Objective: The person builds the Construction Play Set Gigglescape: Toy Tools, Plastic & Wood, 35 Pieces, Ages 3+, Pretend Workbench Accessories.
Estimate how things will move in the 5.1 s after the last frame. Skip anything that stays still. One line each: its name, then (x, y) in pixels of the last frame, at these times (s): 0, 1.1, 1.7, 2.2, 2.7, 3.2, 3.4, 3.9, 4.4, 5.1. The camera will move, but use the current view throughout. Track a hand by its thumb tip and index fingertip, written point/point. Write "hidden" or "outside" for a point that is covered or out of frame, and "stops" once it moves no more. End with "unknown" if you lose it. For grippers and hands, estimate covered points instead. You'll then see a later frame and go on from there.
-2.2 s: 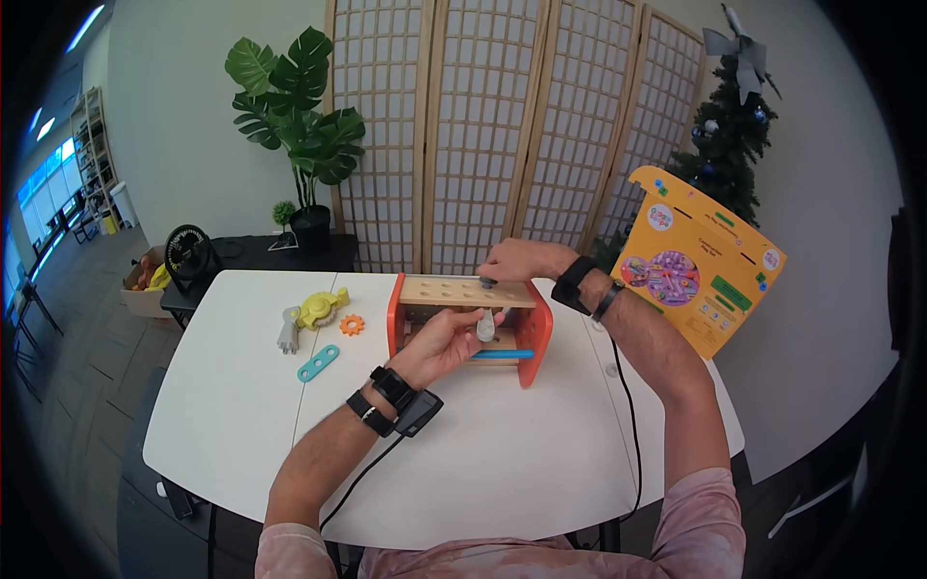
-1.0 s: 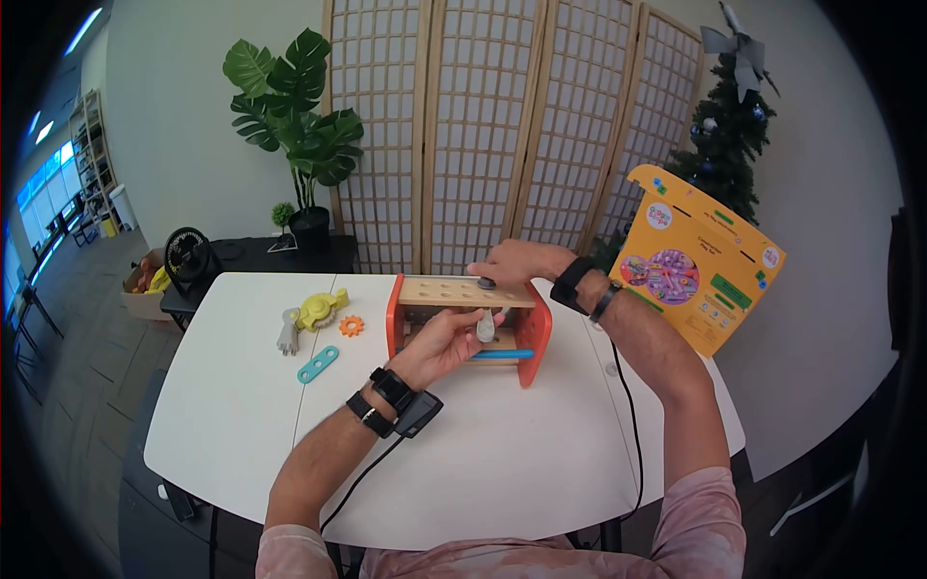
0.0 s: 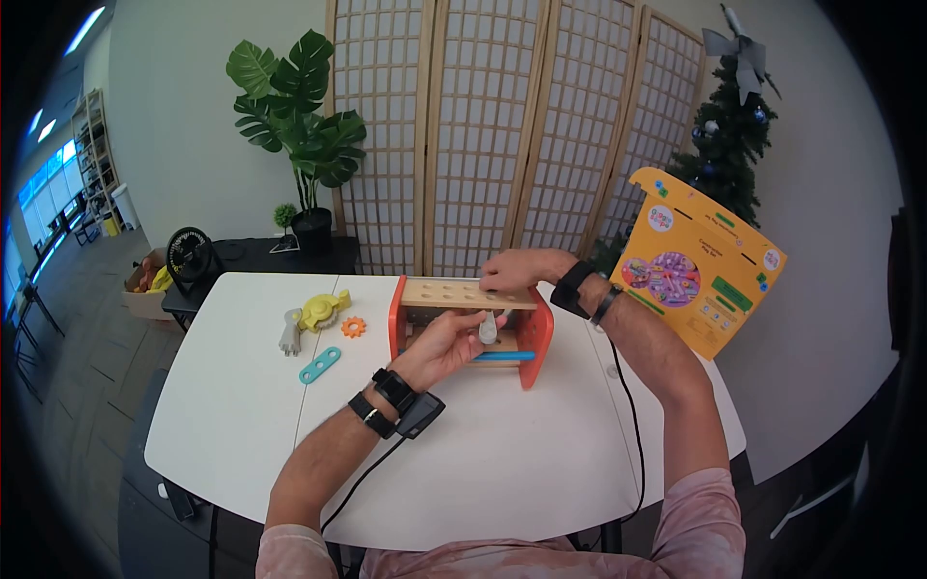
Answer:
gray toy wrench: (488, 329) (491, 344) (520, 417) (602, 348) (644, 369) stops
blue-gray toy bolt: (485, 287) (489, 286) (489, 286) (489, 286) (489, 286) (489, 286) (489, 286) (497, 305) (492, 348) (495, 353)
left hand: (480, 307)/(490, 301) (485, 332)/(495, 319) (500, 424)/(512, 421) (456, 411)/(464, 389) (378, 357)/(380, 339) (377, 287)/(392, 303) (394, 292)/(413, 314) (403, 359)/(410, 323) (406, 376)/(400, 337) (381, 381)/(378, 336)
right hand: (480, 283)/(491, 282) (501, 288)/(519, 295) (521, 447)/(502, 415) (594, 370)/(594, 352) (644, 377)/(650, 368) (567, 315)/(557, 331) (552, 297)/(529, 328) (544, 335)/(533, 323) (532, 371)/(528, 324) (561, 366)/(552, 325)

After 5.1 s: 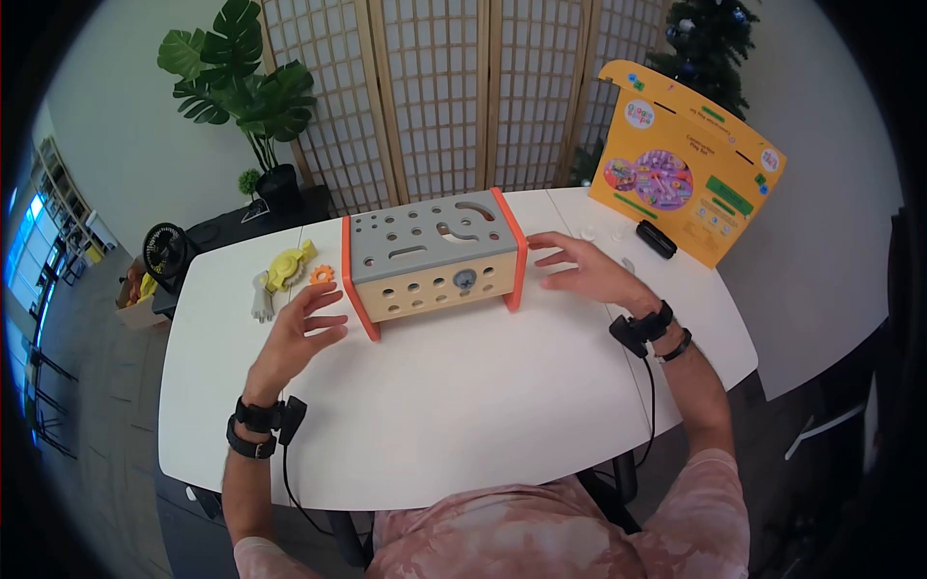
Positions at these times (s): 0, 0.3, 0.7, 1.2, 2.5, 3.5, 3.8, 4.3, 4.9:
orange toy gear: (322, 274) (322, 274) (322, 274) (322, 274) (328, 284) (387, 291) (417, 293) (411, 285) (410, 285)
long white toy bolt: (616, 236) (618, 232) (621, 228) (624, 224) (510, 293) (460, 323) (429, 324) (420, 307) (411, 299)
left hand: (346, 331)/(337, 282) (298, 317)/(294, 283) (276, 307)/(272, 279) (267, 303)/(262, 281) (322, 293)/(321, 271) (372, 297)/(374, 269) (404, 298)/(399, 279) (399, 297)/(386, 278) (396, 315)/(391, 244)
right hand: (543, 285)/(527, 240) (592, 241)/(586, 206) (621, 220)/(621, 184) (615, 231)/(621, 222) (512, 297)/(516, 271) (476, 342)/(453, 324) (440, 343)/(423, 328) (423, 320)/(410, 304) (414, 307)/(417, 246)

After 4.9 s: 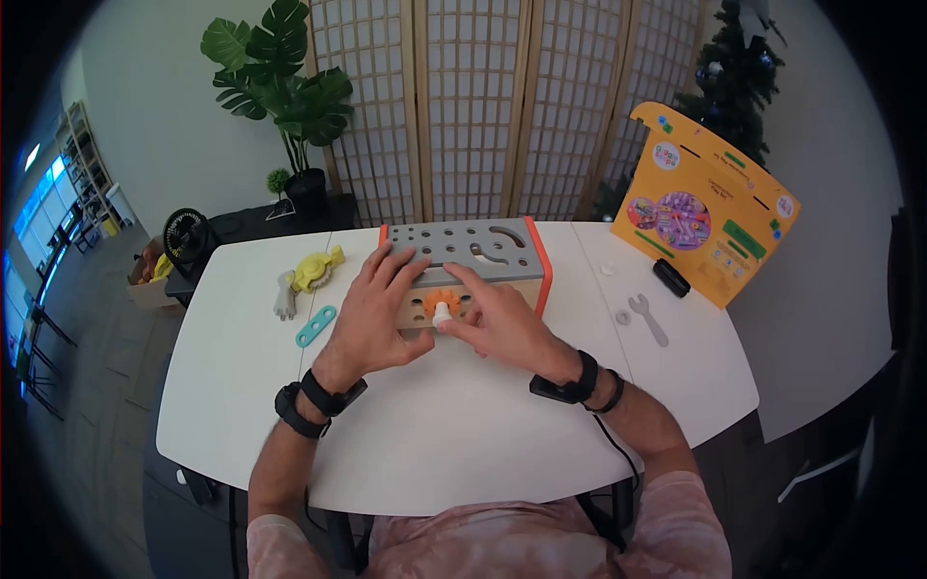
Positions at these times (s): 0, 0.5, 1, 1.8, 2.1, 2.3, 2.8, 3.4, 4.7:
white round toy screw: (607, 269) (607, 269) (607, 269) (607, 269) (590, 262) (577, 256) (535, 240) (527, 254) (525, 251)
right hand: (444, 322)/(451, 265) (444, 315)/(448, 269) (479, 342)/(489, 334) (622, 272)/(618, 267) (617, 273)/(602, 263) (609, 268)/(597, 258) (533, 243)/(531, 217) (522, 257)/(534, 249) (516, 263)/(538, 248)

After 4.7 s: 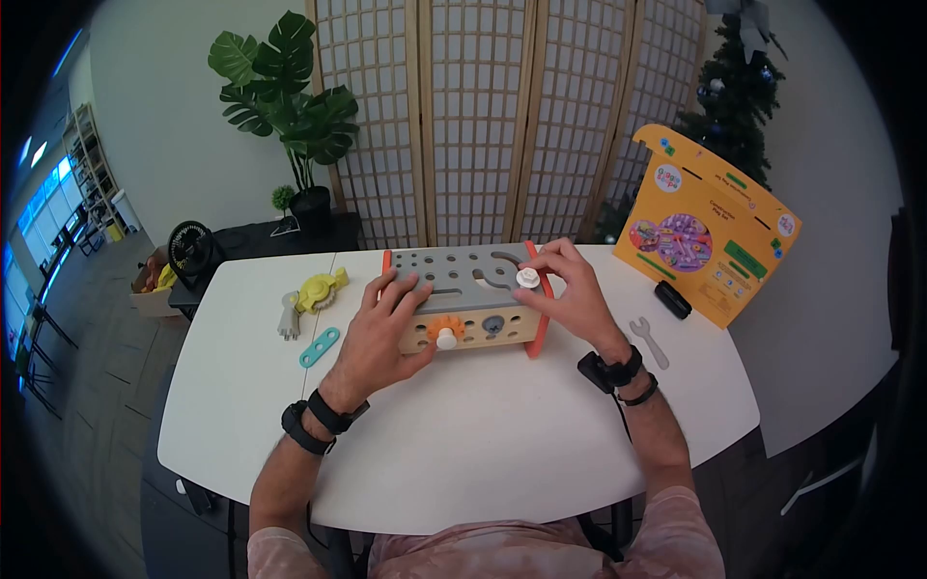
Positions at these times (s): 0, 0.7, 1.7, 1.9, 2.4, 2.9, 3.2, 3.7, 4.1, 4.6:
yellow and gray toy saw: (313, 295) (313, 295) (313, 295) (313, 295) (313, 295) (315, 295) (319, 252) (384, 217) (389, 238) (393, 237)
left hand: (428, 343)/(428, 285) (428, 343)/(428, 285) (429, 343)/(429, 285) (428, 342)/(429, 285) (425, 349)/(412, 269) (303, 316)/(277, 309) (314, 282)/(302, 293) (400, 235)/(404, 224) (399, 250)/(402, 235) (402, 251)/(409, 234)
right hand: (518, 290)/(540, 275) (524, 292)/(531, 269) (526, 289)/(528, 272) (525, 295)/(527, 256) (509, 321)/(517, 251) (514, 328)/(516, 260) stops

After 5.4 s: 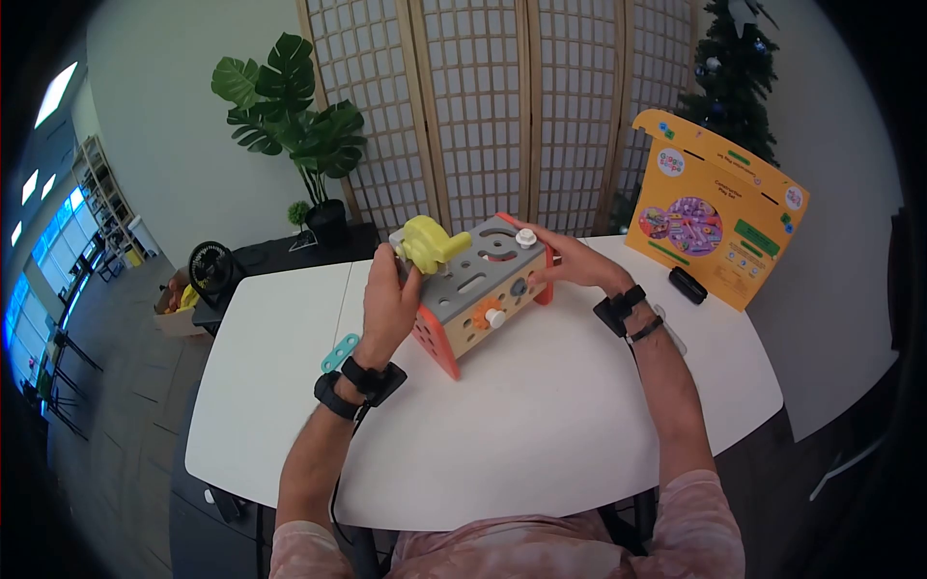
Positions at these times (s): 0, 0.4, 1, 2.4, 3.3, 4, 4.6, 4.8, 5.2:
teal three-hole strip: (340, 353) (340, 353) (339, 348) (443, 301) stops
gray toy nut: hidden hidden hidden (639, 329) (639, 329) (639, 329) (636, 328) (638, 329) (564, 341)
left hand: (417, 263)/(403, 258) (388, 272)/(376, 247) (336, 361)/(319, 353) (426, 313)/(423, 295) (433, 335)/(429, 288) (435, 333)/(429, 283) (412, 329)/(404, 283) (397, 321)/(386, 281) (386, 313)/(373, 279)
right hand: (531, 284)/(517, 221) (533, 275)/(525, 214) (563, 276)/(554, 238) (476, 306)/(478, 294) (481, 302)/(481, 287) (480, 304)/(479, 282) (636, 326)/(630, 315) (647, 330)/(636, 317) (579, 346)/(582, 338)

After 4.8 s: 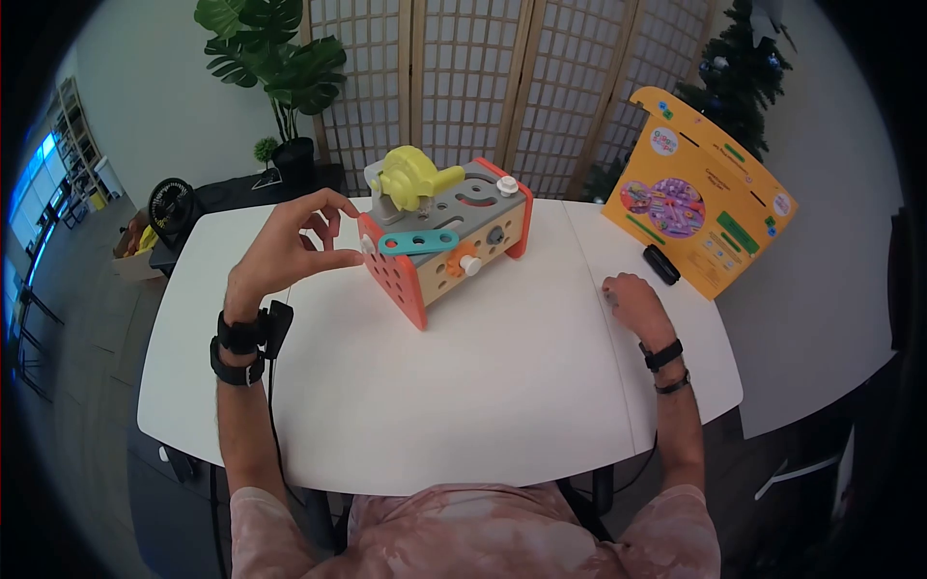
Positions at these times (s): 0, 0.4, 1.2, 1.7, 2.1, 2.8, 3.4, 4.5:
gray toy wrench: (637, 304) (637, 304) (637, 304) (637, 304) (637, 304) (593, 267) (499, 298) (490, 274)
gray toy nut: (611, 300) (537, 302) (459, 304) (446, 298) stops
left hand: (362, 262)/(353, 218) (350, 253)/(339, 214) stops
right hand: (618, 302)/(608, 288) (549, 309)/(553, 301) (490, 320)/(479, 310) (481, 320)/(468, 307) (555, 293)/(541, 279) (589, 276)/(591, 253) (534, 314)/(524, 300) (504, 286)/(494, 278)

